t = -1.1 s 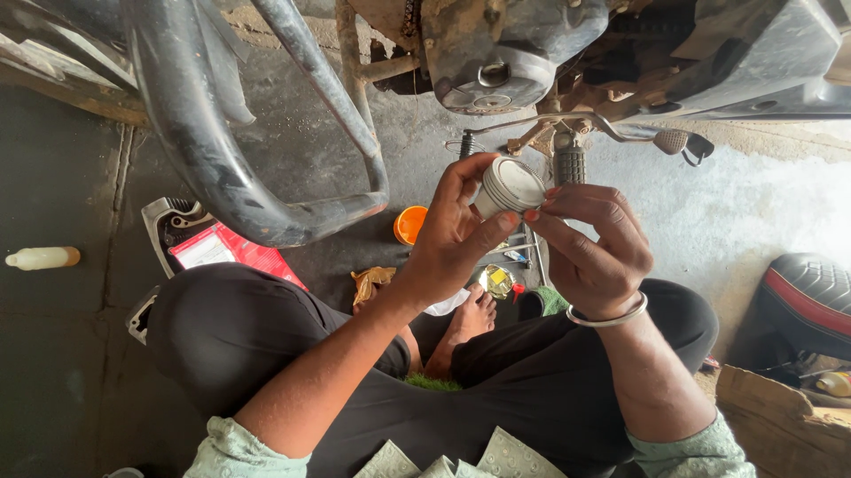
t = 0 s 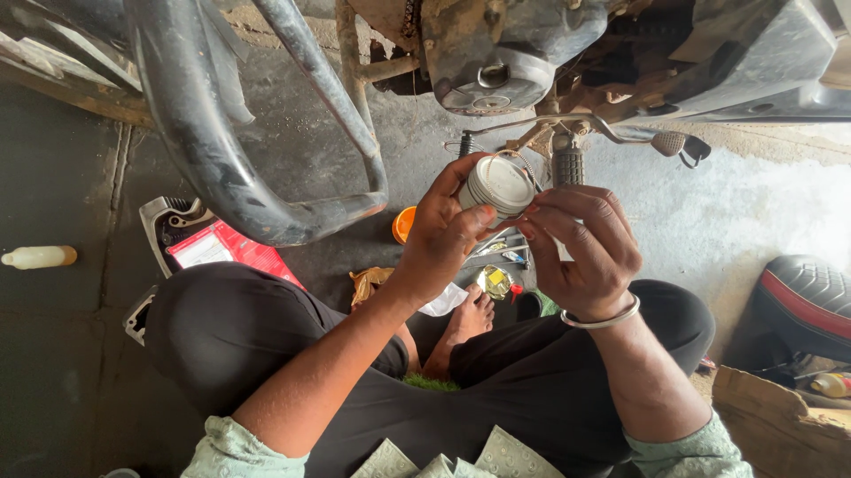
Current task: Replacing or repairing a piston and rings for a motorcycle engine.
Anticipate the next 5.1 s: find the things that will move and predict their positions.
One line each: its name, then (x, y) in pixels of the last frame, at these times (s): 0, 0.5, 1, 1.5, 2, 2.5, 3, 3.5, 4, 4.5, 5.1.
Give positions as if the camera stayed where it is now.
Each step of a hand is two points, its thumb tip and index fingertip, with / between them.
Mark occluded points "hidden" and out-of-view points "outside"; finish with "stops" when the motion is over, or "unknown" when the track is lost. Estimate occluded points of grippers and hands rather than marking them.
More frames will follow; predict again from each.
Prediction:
silver engine piston: (497, 187) (500, 192) (509, 207) (519, 239) (520, 269) (521, 275) (521, 217) (537, 231) (548, 235) stops
thin metal piston ring: (512, 179) (509, 188) (518, 203) (529, 239) (532, 270) (532, 276) hidden hidden hidden hidden hidden
left hand: (487, 212)/(491, 159) (488, 216)/(496, 161) (511, 237)/(505, 173) (525, 265)/(528, 206) (517, 293)/(536, 247) (519, 302)/(535, 250) (517, 242)/(526, 189) (516, 254)/(530, 175) (534, 269)/(544, 184) (552, 278)/(545, 180) (556, 285)/(537, 186)
right hand: (520, 216)/(532, 210) (520, 217)/(539, 185) (556, 196)/(554, 180) (530, 228)/(532, 221) (541, 248)/(540, 236) (541, 246)/(537, 227) (554, 259)/(553, 199) (556, 270)/(559, 179) (575, 274)/(577, 173) (598, 247)/(595, 190) (594, 248)/(587, 191)

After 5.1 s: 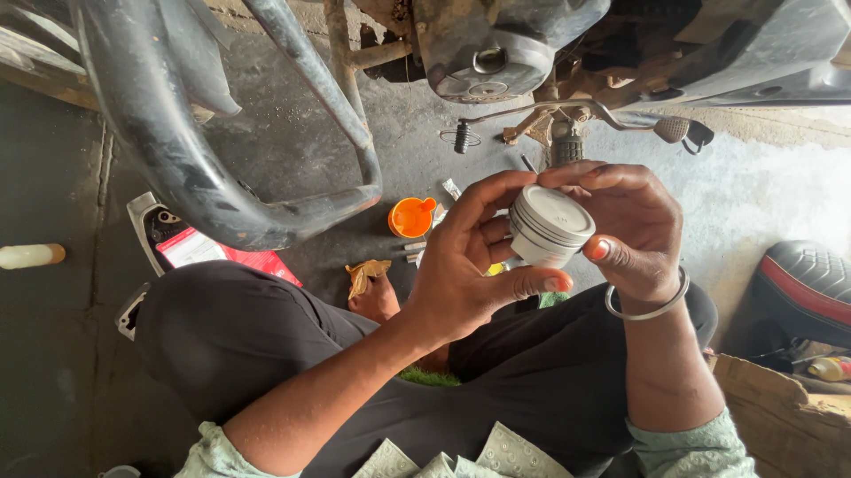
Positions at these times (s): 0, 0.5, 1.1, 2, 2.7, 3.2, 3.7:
silver engine piston: (549, 227) (534, 212) (481, 156) (477, 151) (499, 177) (498, 175) (504, 180)
left hand: (555, 287)/(533, 181) (541, 267)/(516, 166) (495, 210)/(452, 110) (486, 204)/(451, 103) (509, 225)/(478, 133) (514, 230)/(478, 129) (526, 231)/(502, 146)
right hand: (594, 247)/(587, 186) (576, 247)/(582, 192) (475, 230)/(472, 216) (438, 224)/(434, 201) (574, 154)/(571, 156) (545, 179)/(540, 172) (558, 196)/(537, 187)

